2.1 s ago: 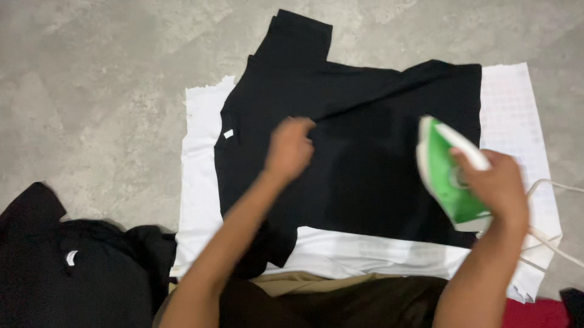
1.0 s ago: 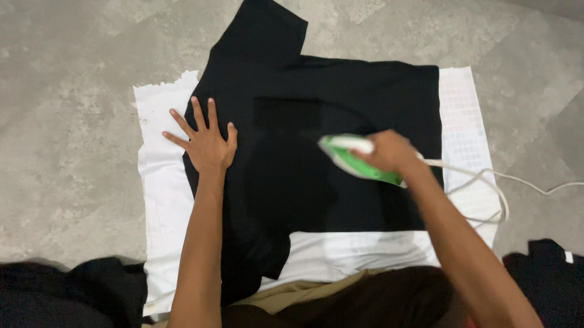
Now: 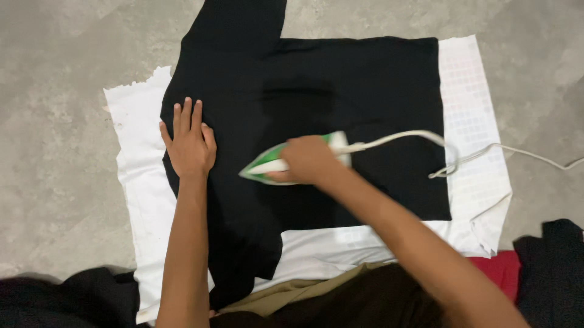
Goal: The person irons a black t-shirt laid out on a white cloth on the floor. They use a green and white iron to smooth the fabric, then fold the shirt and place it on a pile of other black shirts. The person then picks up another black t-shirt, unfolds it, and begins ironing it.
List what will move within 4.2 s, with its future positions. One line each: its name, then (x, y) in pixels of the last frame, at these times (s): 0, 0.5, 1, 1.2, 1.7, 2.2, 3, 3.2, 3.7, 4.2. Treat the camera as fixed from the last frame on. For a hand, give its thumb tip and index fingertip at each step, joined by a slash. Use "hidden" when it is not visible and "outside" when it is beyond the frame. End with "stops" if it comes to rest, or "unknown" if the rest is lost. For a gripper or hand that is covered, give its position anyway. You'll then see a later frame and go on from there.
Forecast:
green and white iron: (294, 161) (364, 163) (282, 114) (379, 110) (280, 115) (407, 97) (372, 83) (403, 87) (247, 94) (306, 97)
left hand: (203, 126)/(200, 102) (204, 127)/(194, 103) (209, 128)/(189, 102) (208, 128)/(188, 102) (212, 129)/(192, 102) (209, 128)/(187, 102) (211, 127)/(190, 102) (211, 130)/(188, 102) (212, 129)/(175, 98) (212, 131)/(181, 103)
right hand: (269, 176)/(289, 165) (346, 163)/(370, 161) (258, 100)/(285, 101) (366, 89)/(390, 97) (253, 118)/(274, 110) (393, 80)/(416, 89) (350, 69)/(378, 76) (391, 78)/(409, 78) (214, 85)/(243, 75) (285, 86)/(306, 83)

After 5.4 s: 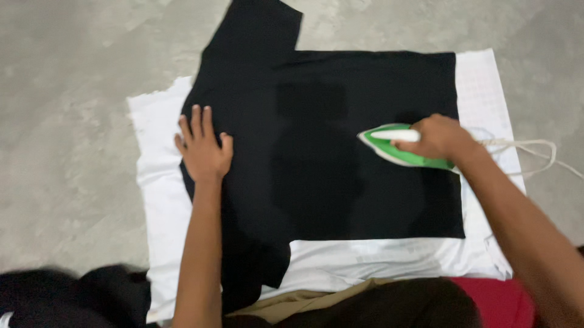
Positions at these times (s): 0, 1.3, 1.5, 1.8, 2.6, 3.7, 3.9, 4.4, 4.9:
green and white iron: (406, 147) (397, 175) (420, 183) (322, 178) (227, 132) (229, 135) (243, 142) (222, 198) (223, 189)
left hand: (225, 136)/(207, 110) (221, 153)/(198, 121) (222, 157)/(203, 125) (215, 205)/(202, 175) (208, 209)/(199, 177) (213, 210)/(202, 176) (213, 211)/(201, 179) (202, 218)/(198, 199) (200, 218)/(198, 203)
right hand: (394, 144)/(412, 143) (381, 173)/(406, 174) (405, 176)/(430, 182) (299, 179)/(326, 170) (202, 125)/(230, 115) (197, 134)/(225, 116) (212, 131)/(247, 122) (192, 199)/(219, 182) (191, 187)/(225, 169)

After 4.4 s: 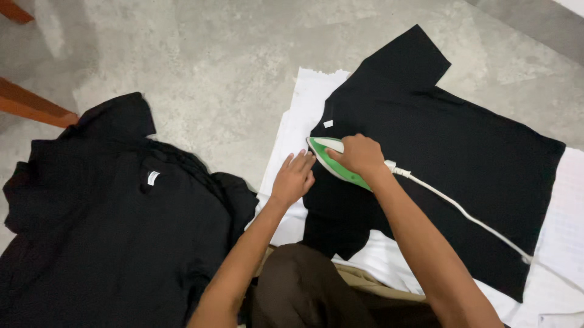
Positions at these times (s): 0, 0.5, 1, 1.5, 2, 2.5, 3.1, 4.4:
green and white iron: (345, 161) (345, 156) (365, 165) (374, 161) (369, 141) (364, 137) (356, 136) (357, 132)
left hand: (312, 173)/(316, 157) (312, 172)/(314, 160) (316, 167)/(318, 159) (326, 142)/(323, 124) (331, 146)/(337, 134) (325, 145)/(329, 134) (318, 148)/(319, 143) (320, 148)/(324, 138)
right hand: (327, 151)/(345, 150) (327, 143)/(349, 144) (349, 151)/(369, 154) (364, 144)/(381, 151) (359, 125)/(376, 133) (352, 121)/(371, 123) (342, 129)/(358, 125) (341, 118)/(362, 119)

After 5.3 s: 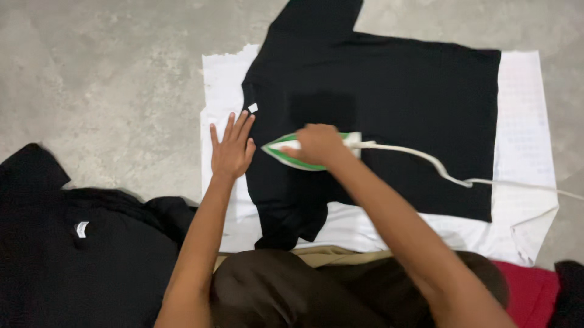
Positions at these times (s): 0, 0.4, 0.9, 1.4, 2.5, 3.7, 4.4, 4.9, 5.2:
green and white iron: (308, 151) (405, 174) (345, 170) (464, 194) (447, 161) (404, 102) (404, 85) (424, 108) (375, 112)
left hand: (252, 140)/(253, 116) (249, 141)/(250, 118) (279, 201)/(264, 141) (279, 205)/(261, 141) (278, 205)/(262, 143) (276, 204)/(259, 144) stops
right hand: (282, 149)/(303, 145) (391, 178)/(413, 178) (316, 173)/(333, 170) (452, 194)/(471, 199) (436, 156)/(453, 159) (386, 95)/(407, 96) (398, 56)/(410, 69) (406, 100)/(426, 103) (354, 103)/(374, 100)

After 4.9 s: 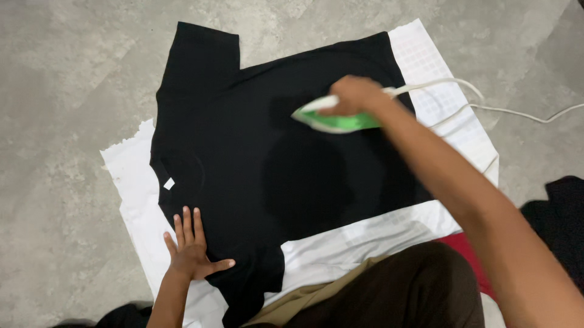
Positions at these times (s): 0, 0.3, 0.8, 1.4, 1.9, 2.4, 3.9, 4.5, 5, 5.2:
green and white iron: (339, 114) (295, 135) (277, 178) (473, 139) (505, 68) (478, 79) hidden hidden hidden hidden
black t-shirt: (287, 150) (287, 150) (287, 150) (287, 150) (287, 150) (287, 150) (279, 161) (334, 168) outside outside
left hand: (237, 263)/(194, 210) (235, 264)/(195, 210) (234, 263)/(193, 209) (228, 264)/(188, 210) (228, 263)/(189, 209) (229, 261)/(189, 209) (193, 232)/(172, 221) (179, 208)/(183, 200) outside outside
right hand: (317, 114)/(340, 106) (269, 136)/(289, 123) (248, 201)/(260, 186) (459, 121)/(477, 133) (511, 88)/(500, 86) (473, 104)/(469, 95) (191, 127)/(188, 120) (333, 213)/(352, 207) outside outside

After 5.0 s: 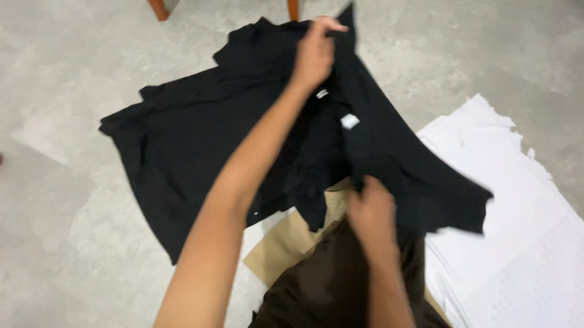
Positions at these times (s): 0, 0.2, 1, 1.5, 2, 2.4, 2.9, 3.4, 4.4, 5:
black t-shirt: (397, 169) (286, 164) (261, 156) (306, 131) (277, 148) (269, 146) (253, 148) (232, 151) (264, 139) (300, 110)
left hand: (326, 47)/(341, 29) (187, 79)/(197, 59) (214, 52)/(217, 45) (292, 79)/(296, 61) (207, 160)/(191, 148) (197, 163)/(197, 163) (173, 139)/(162, 129) (125, 117)/(114, 128) (286, 67)/(292, 57) (341, 16)/(344, 13)
right hand: (353, 191)/(363, 180) (220, 213)/(217, 211) (288, 158)/(295, 148) (348, 153)/(356, 141) (246, 189)/(264, 188) (221, 189)/(233, 198) (215, 197)/(228, 204) (172, 255)/(180, 256) (341, 145)/(347, 151) (397, 143)/(390, 147)

